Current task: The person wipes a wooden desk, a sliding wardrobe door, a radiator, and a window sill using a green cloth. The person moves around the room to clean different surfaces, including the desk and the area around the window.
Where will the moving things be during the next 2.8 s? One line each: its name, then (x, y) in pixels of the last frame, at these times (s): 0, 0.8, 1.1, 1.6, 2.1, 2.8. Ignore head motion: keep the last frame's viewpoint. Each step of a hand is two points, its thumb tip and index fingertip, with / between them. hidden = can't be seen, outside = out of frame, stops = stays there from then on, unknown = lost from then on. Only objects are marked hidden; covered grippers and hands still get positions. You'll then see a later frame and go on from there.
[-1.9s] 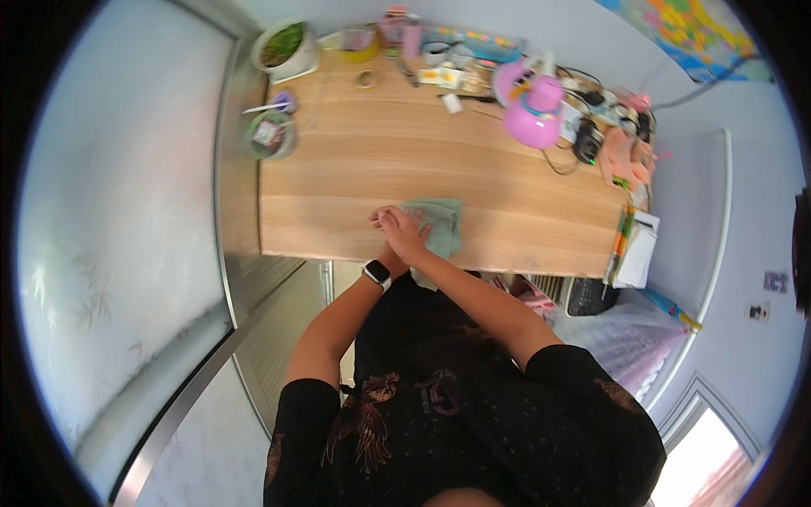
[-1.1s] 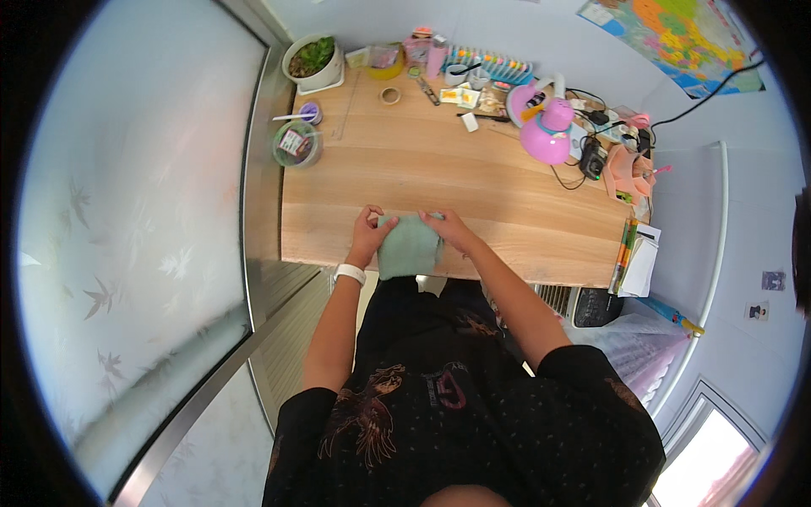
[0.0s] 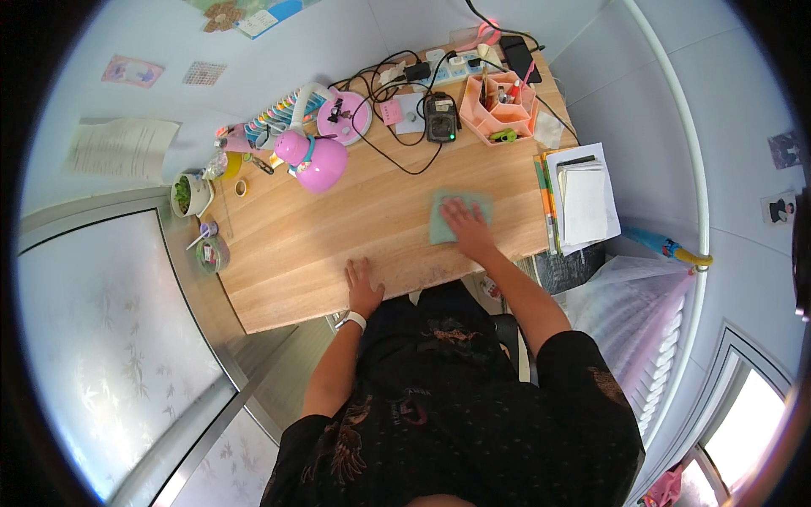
green cloth: (459, 215) (403, 221) (410, 219) (311, 270) (136, 454) (137, 439)
left hand: (382, 285)/(361, 257) (358, 299)/(351, 276) (339, 330)/(329, 313) (293, 374)/(277, 374) (219, 429)/(208, 450) (219, 425)/(214, 447)
right hand: (452, 239)/(445, 209) (420, 219)/(414, 210) (401, 239)/(401, 211) (312, 282)/(301, 270) (153, 430)/(138, 438) (150, 424)/(135, 422)

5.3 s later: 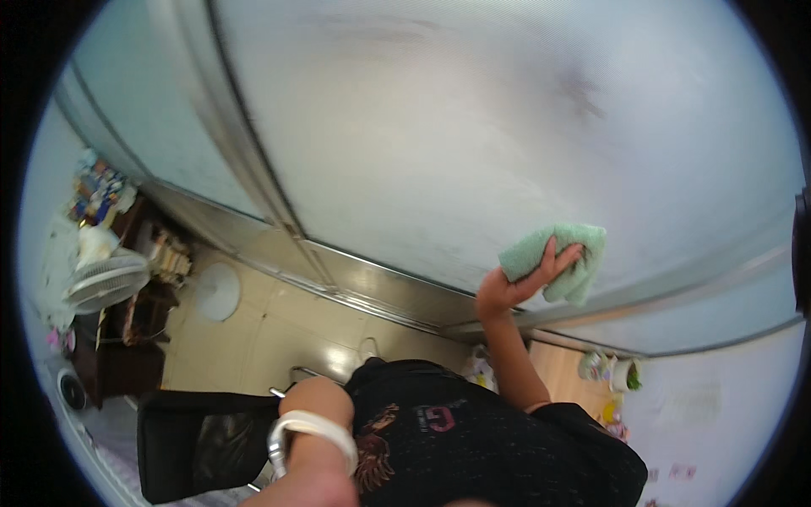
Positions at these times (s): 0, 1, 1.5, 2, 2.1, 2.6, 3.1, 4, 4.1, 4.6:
green cloth: (558, 259) (515, 259) (623, 252) (420, 129) (313, 103) (254, 131) (243, 133) (197, 156) (190, 158) (177, 142)
right hand: (529, 253)/(557, 237) (466, 281)/(494, 260) (595, 246)/(638, 238) (389, 149)/(413, 96) (304, 131)/(296, 69) (251, 157)/(216, 126) (238, 156)/(216, 122) (196, 196)/(183, 185) (193, 198)/(178, 180) (192, 195)/(175, 177)

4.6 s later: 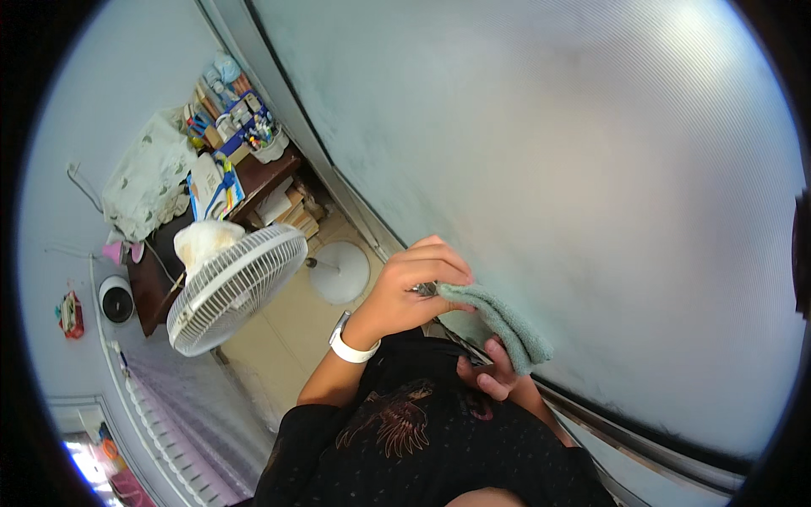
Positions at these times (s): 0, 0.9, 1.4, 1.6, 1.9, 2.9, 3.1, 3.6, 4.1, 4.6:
green cloth: (499, 323) (389, 143) (502, 230) (588, 308) (576, 296) (614, 329) (646, 354) (686, 356) (680, 371) (689, 480)
left hand: (470, 307)/(466, 285) (410, 192)/(364, 137) (522, 279)/(502, 232) (561, 346)/(611, 316) (557, 331)/(599, 298) (578, 364)/(627, 327) (612, 376)/(673, 352) (641, 378)/(720, 390) (643, 374)/(722, 401) (665, 473)/(717, 487)
right hand: (464, 357)/(479, 379) (345, 243)/(358, 202) (479, 308)/(520, 335) (550, 378)/(581, 395) (531, 366)/(559, 367) (564, 370)/(569, 365) (548, 380)/(554, 373) (500, 395)/(502, 386) (491, 423)/(492, 414) (513, 449)/(514, 442)

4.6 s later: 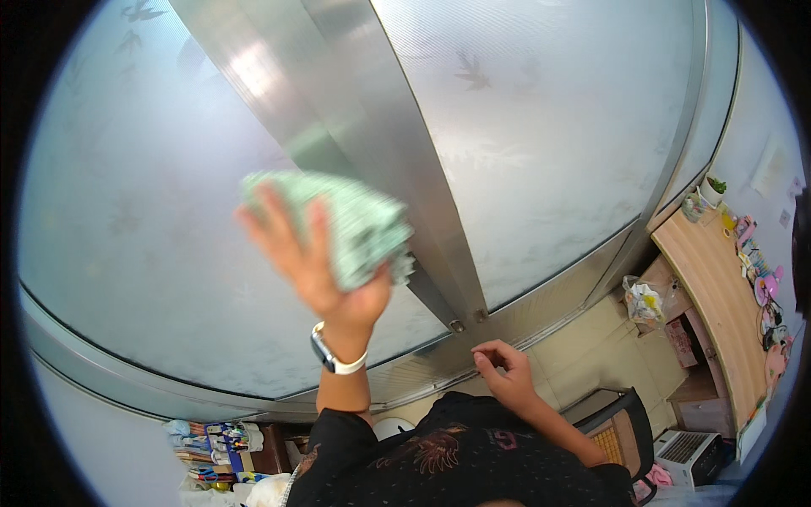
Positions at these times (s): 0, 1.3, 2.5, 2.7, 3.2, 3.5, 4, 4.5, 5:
green cloth: (336, 224) (516, 200) (706, 108) (695, 132) (680, 250) (676, 255) (694, 293) (692, 283) (691, 283)
left hand: (372, 239)/(321, 188) (532, 194)/(553, 170) (711, 120)/(714, 105) (704, 146)/(709, 132) (686, 269)/(688, 251) (684, 270)/(681, 250) (696, 315)/(699, 292) (699, 308)/(699, 284) (695, 291)/(693, 269)
right hand: (477, 357)/(475, 354) (570, 345)/(568, 343) (704, 273)/(703, 270) (695, 250)/(693, 248) (713, 281)/(710, 279) (725, 307)/(723, 305) (682, 397)/(681, 398) (681, 395)/(678, 396) (675, 410)/(672, 411)

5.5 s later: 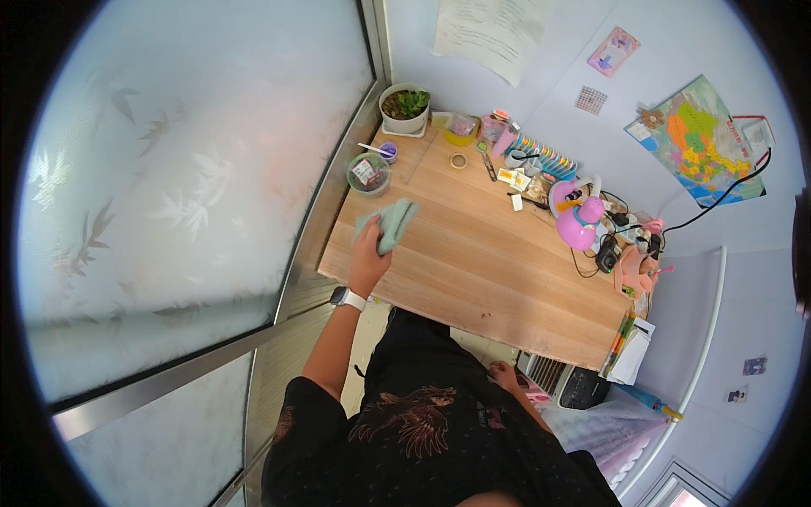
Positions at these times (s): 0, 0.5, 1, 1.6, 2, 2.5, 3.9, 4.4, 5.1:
green cloth: (387, 224) (392, 261) (414, 271) (439, 285) (503, 307) (503, 308) (527, 322) (527, 310) (484, 289)
left hand: (388, 246)/(384, 230) (417, 276)/(410, 244) (434, 290)/(436, 263) (439, 310)/(445, 282) (499, 330)/(513, 306) (498, 339)/(511, 308) (479, 332)/(502, 304) (478, 288)/(486, 268) (392, 324)/(370, 309)
right hand: (491, 366)/(488, 365) (479, 372)/(478, 371) (449, 311)/(456, 309) (448, 282)/(456, 287) (514, 307)/(518, 310) (512, 308)/(518, 308) (541, 317)/(552, 304) (549, 316)/(560, 298) (465, 304)/(484, 276)

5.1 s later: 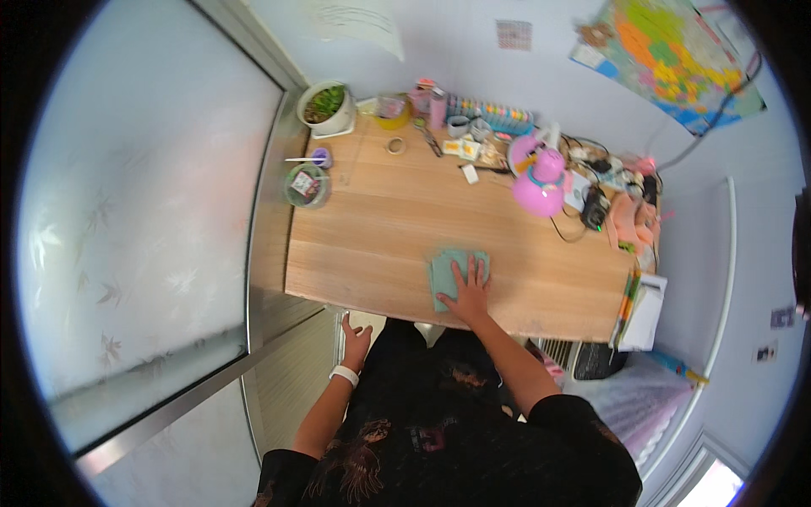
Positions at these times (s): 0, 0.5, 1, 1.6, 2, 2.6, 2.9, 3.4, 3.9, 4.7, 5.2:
green cloth: (457, 276) (394, 263) (480, 265) (413, 255) (510, 279) (390, 236) (430, 261) (415, 248) (419, 254) (418, 254) (413, 236)
left hand: (371, 328)/(348, 316) (367, 284)/(363, 283) (368, 273)/(380, 285) (361, 274)/(374, 282) (358, 270)/(369, 283) (369, 277)/(366, 301) (380, 278)/(356, 302) (373, 272)/(354, 315) (374, 271)/(352, 316) stops
right hand: (440, 296)/(455, 262) (396, 292)/(384, 267) (456, 282)/(480, 254) (411, 281)/(404, 256) (494, 288)/(509, 268) (388, 261)/(381, 241) (432, 285)/(422, 261) (414, 271)/(408, 249) (415, 276)/(411, 258) (414, 272)/(411, 255) (404, 259)/(400, 228)

